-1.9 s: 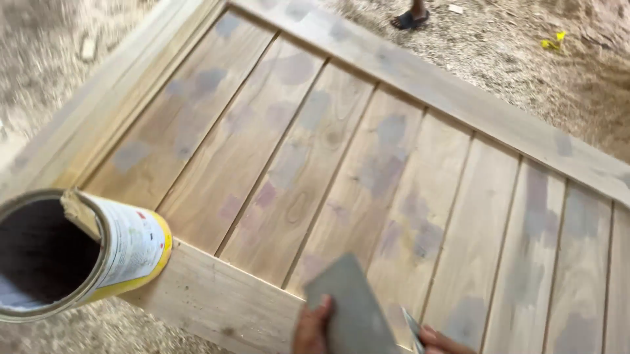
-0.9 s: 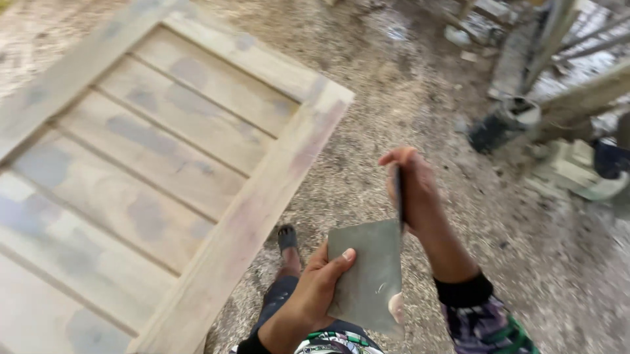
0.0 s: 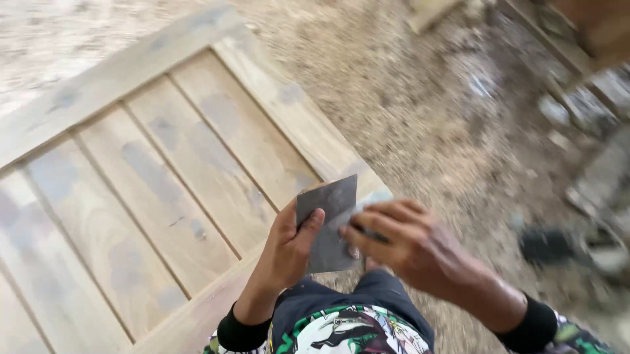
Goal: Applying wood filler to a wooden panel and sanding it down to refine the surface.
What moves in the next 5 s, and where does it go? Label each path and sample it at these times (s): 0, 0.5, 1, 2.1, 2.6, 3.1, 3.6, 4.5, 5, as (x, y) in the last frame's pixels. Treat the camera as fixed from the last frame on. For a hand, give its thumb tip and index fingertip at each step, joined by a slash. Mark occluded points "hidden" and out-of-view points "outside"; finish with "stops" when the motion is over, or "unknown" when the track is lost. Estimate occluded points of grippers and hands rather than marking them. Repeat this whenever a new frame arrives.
large grey metal putty plate: (328, 224) (366, 209) (437, 197) (309, 222) (336, 163) (374, 93) (346, 164) (341, 170) (351, 180)
small dark putty scraper: (362, 214) (468, 158) (596, 170) (414, 134) (345, 89) (381, 45) (263, 46) (297, 88) (263, 58)
left hand: (320, 210)/(330, 191) (345, 207)/(332, 182) (425, 196)/(403, 175) (304, 234)/(292, 223) (335, 166)/(323, 163) (372, 96)/(366, 94) (350, 163)/(338, 172) (345, 169)/(337, 171) (355, 178)/(342, 185)
right hand: (368, 247)/(346, 225) (476, 178)/(461, 166) (614, 173)/(623, 170) (420, 133)/(406, 122) (358, 84)/(348, 99) (411, 48)/(400, 67) (270, 31)/(265, 51) (304, 78)/(293, 84) (266, 48)/(258, 59)

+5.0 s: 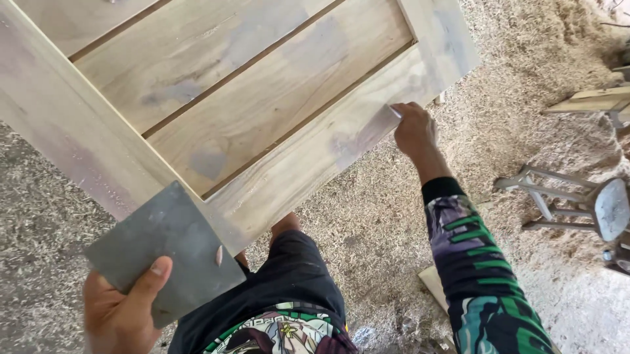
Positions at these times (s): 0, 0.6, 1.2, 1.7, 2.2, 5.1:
large grey metal putty plate: (165, 253) (164, 257) (131, 281) (117, 281) (51, 311) hidden
small dark putty scraper: (394, 113) (335, 168) (336, 155) (304, 204) (341, 151) outside
left hand: (165, 260)/(161, 236) (161, 268)/(164, 251) (128, 291)/(133, 274) (112, 293)/(113, 271) (45, 323)/(30, 299) unknown
right hand: (405, 119)/(394, 107) (341, 182)/(323, 172) (340, 168)/(335, 152) (315, 215)/(301, 201) (351, 161)/(334, 146) outside

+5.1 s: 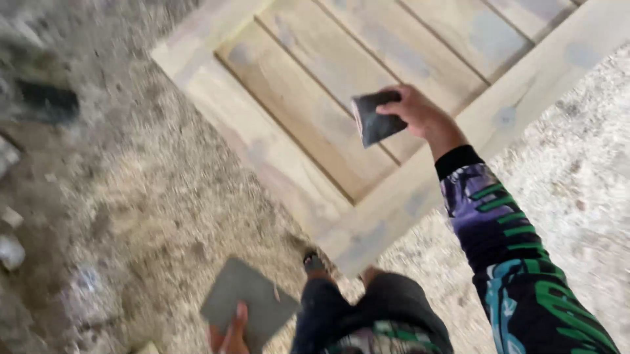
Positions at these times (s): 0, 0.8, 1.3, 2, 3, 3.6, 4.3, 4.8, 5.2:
large grey metal putty plate: hidden (319, 320) (192, 328) outside (221, 347) (435, 333) outside outside outside
small dark putty scraper: (378, 117) (353, 349) (370, 245) (345, 254) (336, 265) outside outside outside outside
right hand: (378, 118)/(372, 105) outside (378, 261)/(360, 251) (344, 273)/(346, 257) (338, 282)/(340, 268) outside outside outside unknown

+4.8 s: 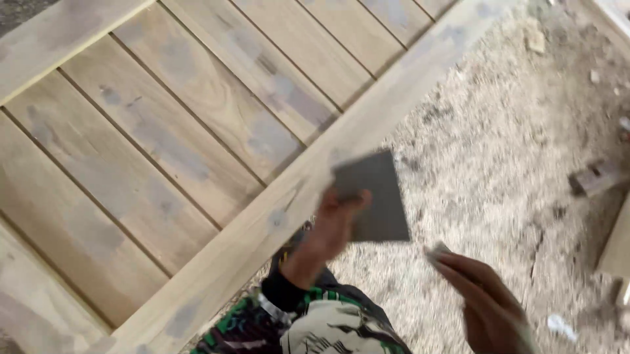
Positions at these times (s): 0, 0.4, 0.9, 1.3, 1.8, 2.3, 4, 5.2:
large grey metal putty plate: (372, 197) (511, 142) (620, 74) outside outside outside (581, 31) hidden
small dark putty scraper: (440, 254) (546, 176) outside outside outside outside hidden (577, 74)
long wooden strips: hidden hidden outside outside outside outside outside (451, 13)
left hand: (369, 198)/(374, 186) (499, 129)/(501, 124) (629, 60)/(615, 60) outside outside outside (578, 47)/(577, 24) unknown

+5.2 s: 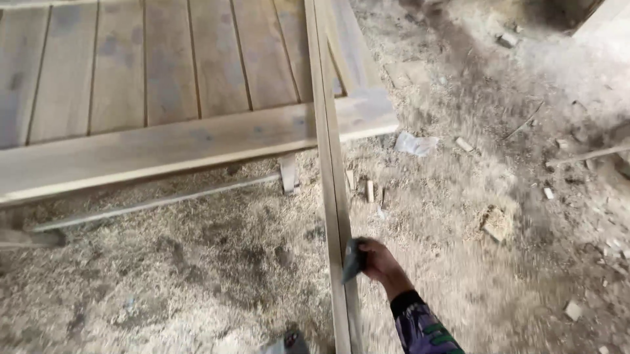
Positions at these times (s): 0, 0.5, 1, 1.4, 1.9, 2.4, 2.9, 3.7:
large grey metal putty plate: hidden outside (475, 231) (493, 71) (430, 37) (414, 16) (379, 3) (341, 97)
small dark putty scraper: (352, 260) (406, 309) (595, 243) (546, 90) (469, 40) outside outside outside
long wooden strips: (328, 133) (311, 120) (302, 119) stops
right hand: (361, 241)/(349, 237) (417, 291)/(396, 276) (614, 241)/(609, 210) (542, 102)/(534, 76) (480, 46)/(468, 34) outside outside outside

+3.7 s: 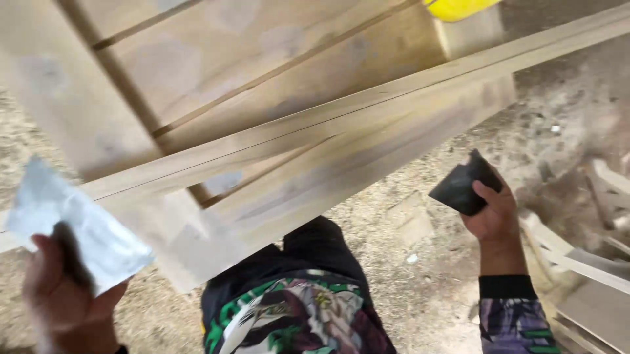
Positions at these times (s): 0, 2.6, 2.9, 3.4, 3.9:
large grey metal putty plate: (79, 228) (130, 254) (99, 265) (67, 266) (30, 272)
small dark putty scraper: (466, 185) (441, 118) (402, 137) (335, 165) (379, 161)
left hand: (38, 235)/(70, 212) (64, 251)/(83, 222) (81, 274)/(93, 246) (49, 276)/(56, 266) (11, 286)/(23, 261)
right hand: (478, 185)/(479, 156) (442, 130)/(444, 117) (403, 154)/(407, 141) (333, 181)/(336, 169) (379, 168)/(370, 158)

